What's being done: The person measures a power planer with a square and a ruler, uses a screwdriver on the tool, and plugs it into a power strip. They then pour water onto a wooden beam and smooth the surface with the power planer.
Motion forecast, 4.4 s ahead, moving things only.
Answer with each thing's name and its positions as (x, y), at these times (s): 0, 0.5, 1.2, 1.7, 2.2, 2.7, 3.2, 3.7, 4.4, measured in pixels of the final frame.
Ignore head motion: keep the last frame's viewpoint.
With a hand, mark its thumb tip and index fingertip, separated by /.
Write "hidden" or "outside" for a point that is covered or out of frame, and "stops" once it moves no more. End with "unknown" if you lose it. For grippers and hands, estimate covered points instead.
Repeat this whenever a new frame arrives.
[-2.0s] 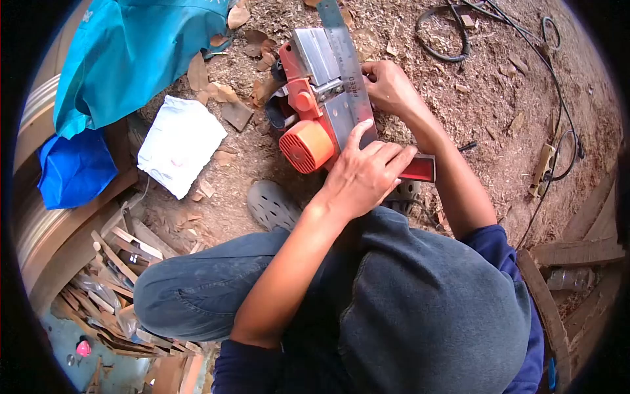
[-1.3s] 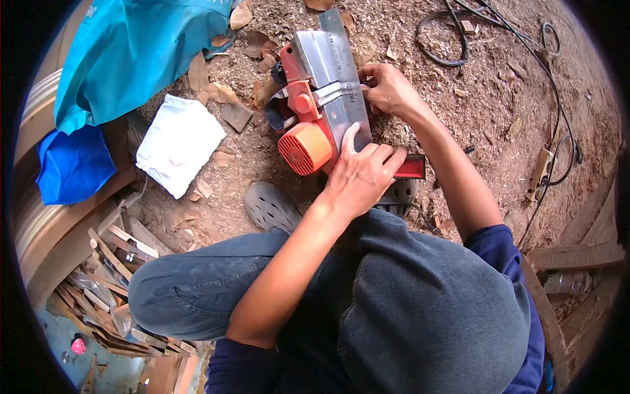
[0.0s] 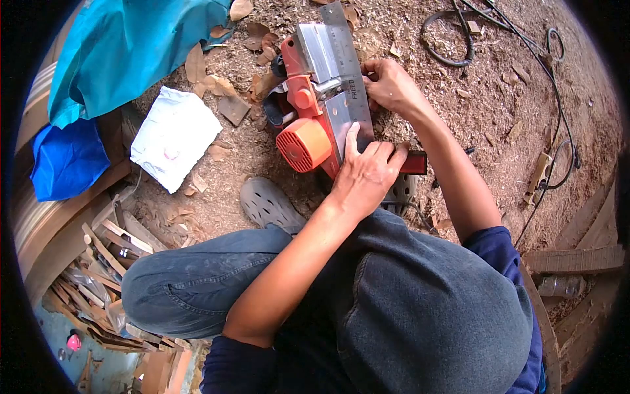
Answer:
steel try square with red handle: (354, 93) (355, 95) (352, 93) (343, 101) (343, 100) (342, 100) (342, 100) (342, 100) (404, 70)
left hand: (390, 165)/(403, 147) (390, 167)/(403, 149) (390, 175)/(402, 147) (385, 187)/(398, 159) unknown
right hand: (354, 77)/(355, 77) (354, 83)/(354, 79) (351, 77)/(356, 79) (349, 77)/(355, 83) (350, 81)/(354, 83) (350, 81)/(355, 85) (350, 79)/(355, 82) (351, 81)/(355, 83) (414, 172)/(410, 156)

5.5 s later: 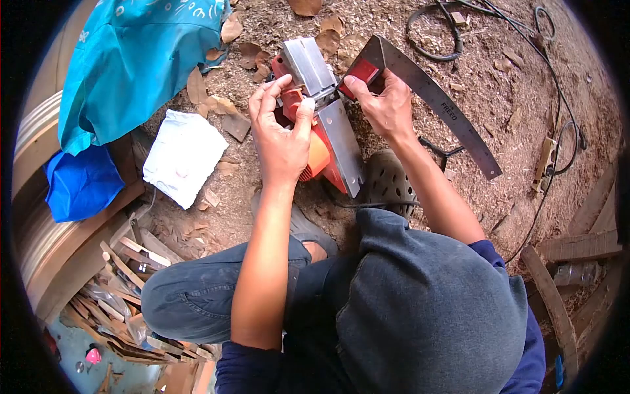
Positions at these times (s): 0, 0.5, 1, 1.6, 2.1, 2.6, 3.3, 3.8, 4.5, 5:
steel try square with red handle: (421, 84) (421, 83) (421, 84) (436, 47) (335, 85) (352, 97) (345, 99) stops
orange electric power planer: (319, 110) (318, 111) (318, 111) (318, 98) (318, 98) (310, 110) stops
left hand: (308, 101)/(289, 81) (308, 100)/(289, 80) (308, 101)/(288, 80) (355, 124)/(334, 81) (396, 175)/(403, 140) (391, 183)/(398, 153) (388, 178)/(391, 150) stops
right hand: (347, 80)/(361, 78) (348, 79)/(360, 78) (346, 80)/(360, 77) (386, 110)/(395, 97) (397, 89)/(397, 105) (343, 88)/(346, 89) (349, 91)/(347, 90) (346, 85)/(349, 89) stops

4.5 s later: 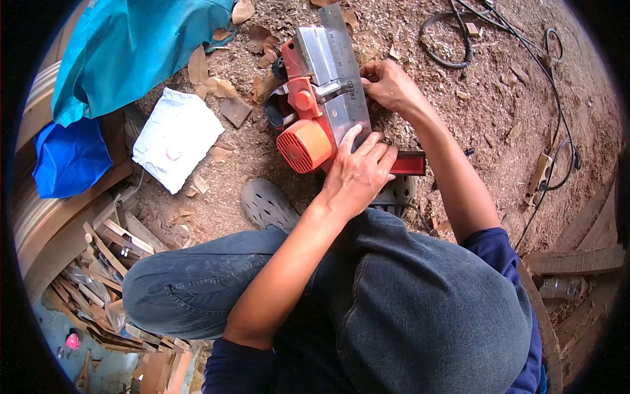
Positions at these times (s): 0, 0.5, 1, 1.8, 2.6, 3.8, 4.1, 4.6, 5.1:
steel try square with red handle: (351, 92) (352, 92) (352, 91) (352, 93) (352, 93) (350, 96) (345, 101) stops
left hand: (389, 177)/(394, 149) (390, 178)/(394, 150) (390, 176)/(393, 149) (390, 178)/(394, 150) (389, 179)/(394, 151) (387, 189)/(394, 159) (384, 194)/(390, 163) stops

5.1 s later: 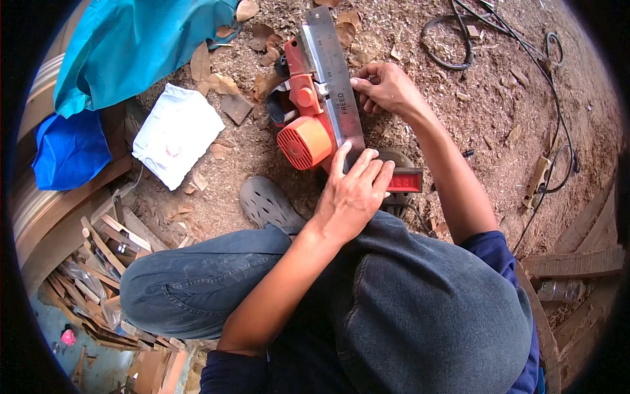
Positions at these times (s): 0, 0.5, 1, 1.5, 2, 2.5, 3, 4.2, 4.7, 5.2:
steel try square with red handle: (344, 101) hidden hidden hidden (354, 97) (355, 97) (355, 97) hidden hidden (315, 79)

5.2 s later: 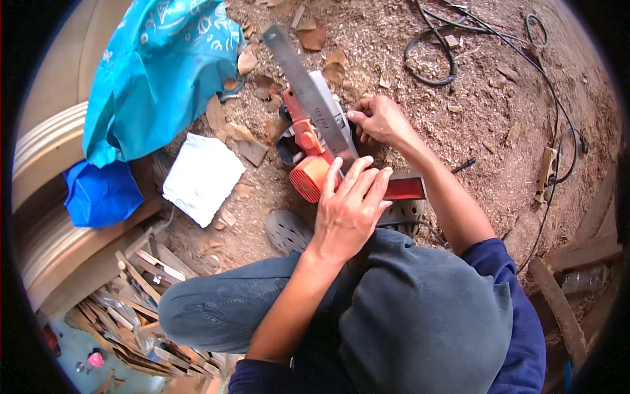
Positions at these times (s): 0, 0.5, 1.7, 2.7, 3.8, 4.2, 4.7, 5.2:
steel try square with red handle: (319, 116) (294, 20) (360, 37) stops
orange electric power planer: (311, 139) (330, 157) (330, 157) (321, 141) (324, 143) stops
black Y-shaped socket wrench: (462, 166) (462, 166) (502, 139) (369, 133) (367, 136) (364, 132) (361, 128) (380, 126)
left hand: (385, 204)/(387, 168) (362, 81)/(356, 46) (279, 54)/(274, 19) (326, 174)/(274, 109) (330, 171)/(286, 107) (342, 155)/(284, 110) stops
right hand: (348, 114)/(352, 121) (401, 131)/(401, 125) (509, 138)/(485, 123) (365, 138)/(363, 132) (354, 136)/(353, 129) (347, 128)/(362, 131) (345, 127)/(360, 133) (367, 127)/(371, 122)

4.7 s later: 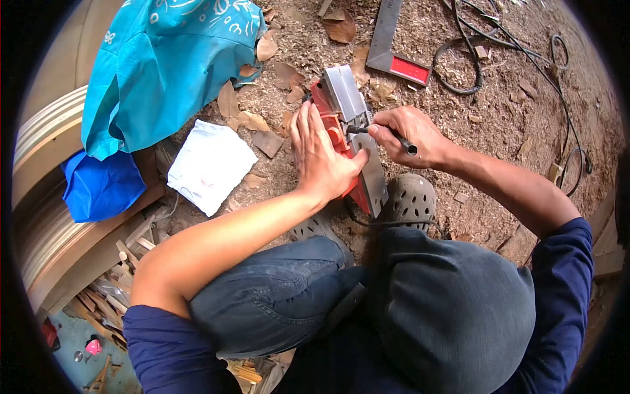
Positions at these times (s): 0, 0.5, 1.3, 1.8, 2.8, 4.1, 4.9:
black Y-shaped socket wrench: (388, 132) (406, 131) (397, 126) (393, 124) hidden (368, 135) (359, 133)
left hand: (362, 152)/(311, 104) (362, 156)/(311, 105) (362, 155)/(312, 106) (362, 155)/(310, 103) (451, 121)/(462, 115) (445, 173)/(450, 166) (448, 162)/(449, 153)
right hand: (374, 131)/(387, 137) (393, 132)/(397, 126) (386, 127)/(389, 123) (385, 123)/(399, 133) (391, 140)/(390, 118) (396, 139)/(397, 119) (398, 150)/(399, 131)

